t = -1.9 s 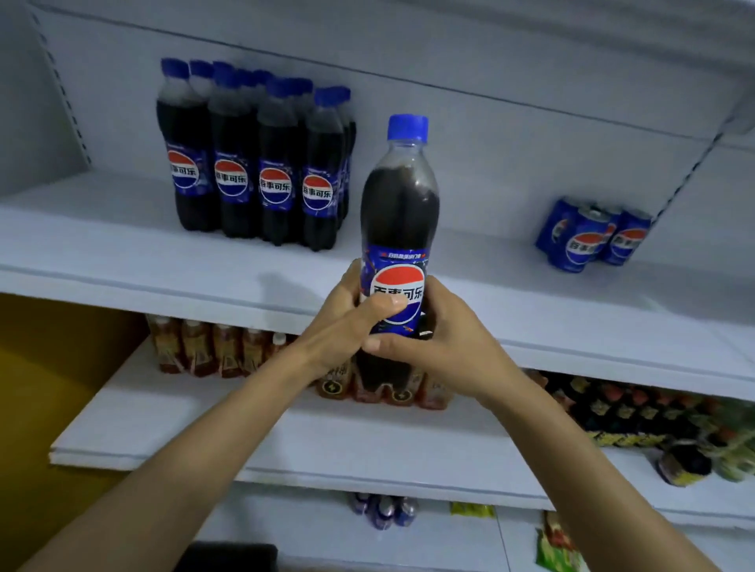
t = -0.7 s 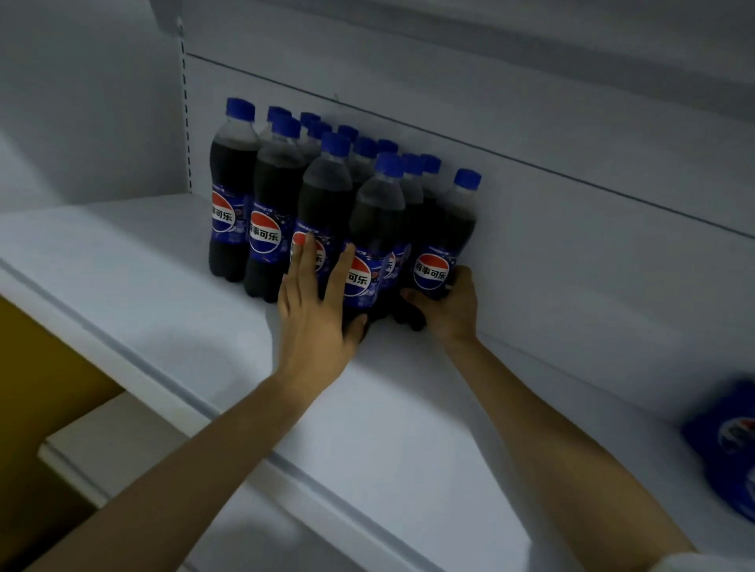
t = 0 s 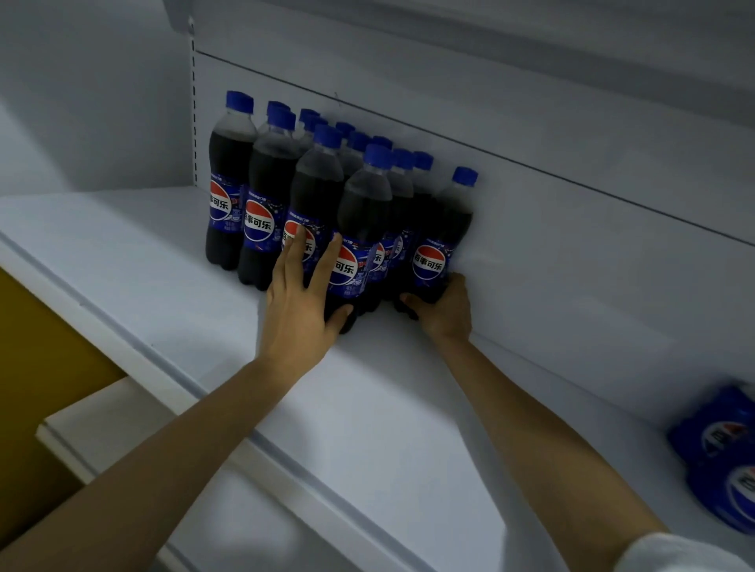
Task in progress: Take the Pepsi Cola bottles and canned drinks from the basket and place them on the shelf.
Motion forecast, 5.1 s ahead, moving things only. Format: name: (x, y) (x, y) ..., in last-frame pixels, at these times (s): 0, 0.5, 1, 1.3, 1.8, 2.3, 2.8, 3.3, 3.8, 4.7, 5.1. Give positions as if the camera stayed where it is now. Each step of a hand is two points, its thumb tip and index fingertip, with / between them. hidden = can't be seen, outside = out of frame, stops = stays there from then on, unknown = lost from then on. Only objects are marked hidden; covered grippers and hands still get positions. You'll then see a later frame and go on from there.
Pepsi bottle with blue cap: hidden hidden outside outside outside outside outside outside outside (37, 380) (417, 304)
left hand: (349, 303)/(334, 237) (330, 295)/(299, 230) outside outside outside outside outside outside unknown
right hand: (399, 294)/(438, 275) (379, 287)/(411, 282) outside outside outside outside outside outside unknown

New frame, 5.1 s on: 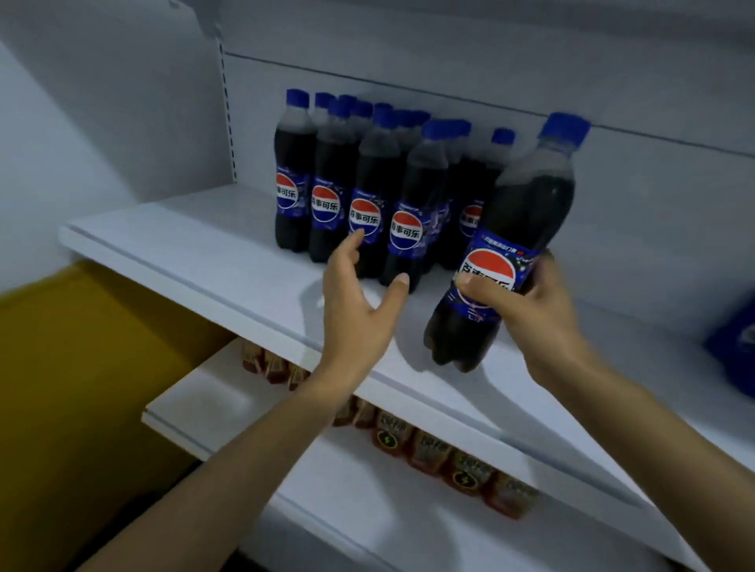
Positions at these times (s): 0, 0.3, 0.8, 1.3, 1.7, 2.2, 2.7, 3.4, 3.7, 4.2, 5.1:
Pepsi bottle with blue cap: (501, 248) (498, 236) (476, 215) (470, 212) (470, 219) stops
left hand: (400, 276)/(366, 233) (433, 284)/(402, 222) (415, 273)/(382, 215) (416, 275)/(384, 220) (406, 265)/(348, 218) (20, 403)/outside outside outside outside outside outside
right hand: (458, 281)/(499, 234) (465, 257)/(498, 226) (447, 246)/(481, 209) (451, 268)/(473, 243) (461, 258)/(479, 255) (118, 401)/(132, 383) outside outside outside outside outside

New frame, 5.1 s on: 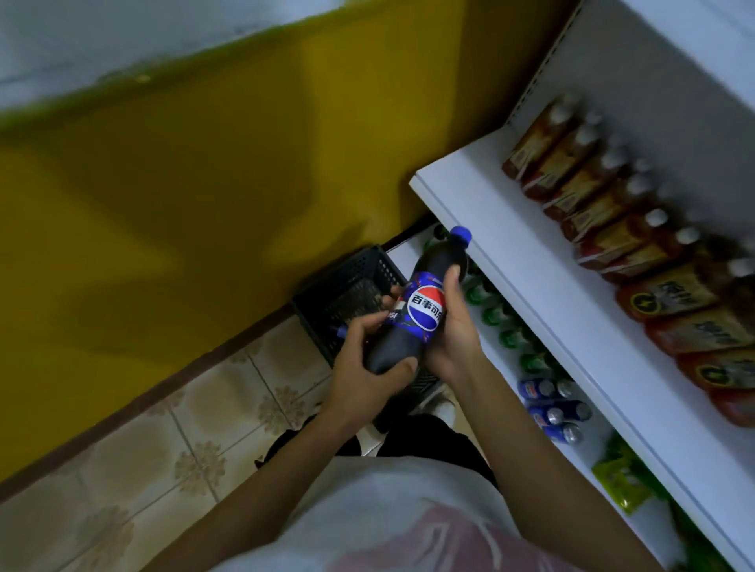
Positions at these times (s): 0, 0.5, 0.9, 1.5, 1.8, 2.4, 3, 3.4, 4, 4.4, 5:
Pepsi bottle with blue cap: (419, 307) outside outside outside outside outside stops
Pepsi bottle with blue cap: (345, 333) (345, 333) (345, 333) (345, 333) (345, 333) (345, 333) (345, 333) (345, 333) (346, 328) (344, 337) (379, 319)
left hand: (419, 362)/(394, 317) (694, 349)/(676, 277) outside outside outside outside (447, 176)/(421, 136) (359, 252)/(348, 245) (344, 332)/(347, 316) (341, 337)/(347, 323) (361, 302)/(359, 316)
right hand: (444, 267)/(401, 283) outside outside outside outside outside (487, 227)/(520, 192) (418, 310)/(429, 302) (357, 342)/(367, 333) (350, 349)/(358, 334) (366, 331)/(362, 342)

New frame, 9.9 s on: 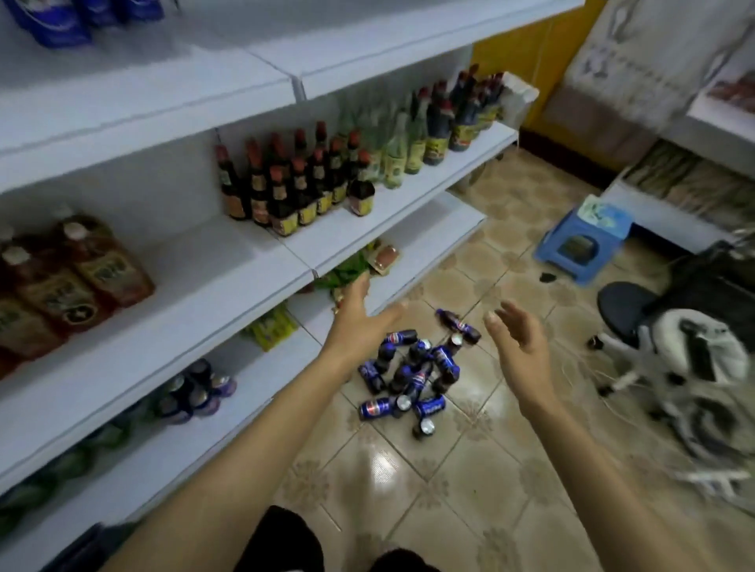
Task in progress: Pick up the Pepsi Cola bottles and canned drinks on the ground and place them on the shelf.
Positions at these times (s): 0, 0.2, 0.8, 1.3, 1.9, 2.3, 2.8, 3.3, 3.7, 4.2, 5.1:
blue Pepsi can: (423, 428) (423, 428) (423, 428) (422, 427) (450, 399) (481, 328) (460, 254) (128, 200) (31, 14) outside outside
left hand: (408, 296)/(370, 263) (410, 335)/(384, 315) (427, 408)/(419, 401) (426, 444)/(416, 429) (456, 415)/(441, 401) (498, 327)/(484, 335) (424, 235)/(475, 236) (188, 236)/(138, 222) (101, 77)/(49, 46) (71, 6)/outside outside
right hand: (486, 314)/(495, 299) (498, 358)/(499, 355) (465, 410)/(472, 416) (422, 437)/(422, 415) (447, 391)/(448, 394) (493, 311)/(470, 330) (473, 224)/(446, 240) (98, 186)/(100, 144) (22, 59)/outside outside (82, 10)/outside

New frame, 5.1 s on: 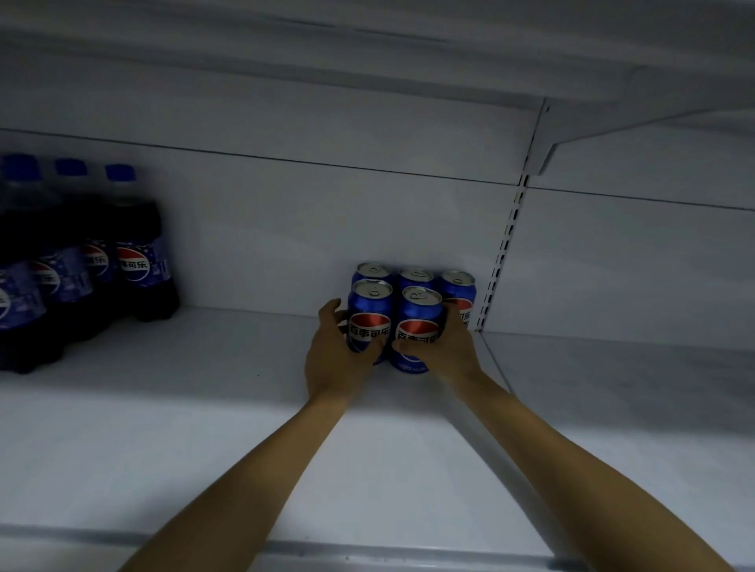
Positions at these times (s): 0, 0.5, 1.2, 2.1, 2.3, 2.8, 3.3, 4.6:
blue Pepsi can: (416, 329) (417, 329) (321, 503) hidden hidden hidden hidden hidden
left hand: (385, 335)/(339, 298) (382, 342)/(335, 302) outside unknown
right hand: (395, 345)/(423, 306) (400, 347)/(428, 308) outside unknown

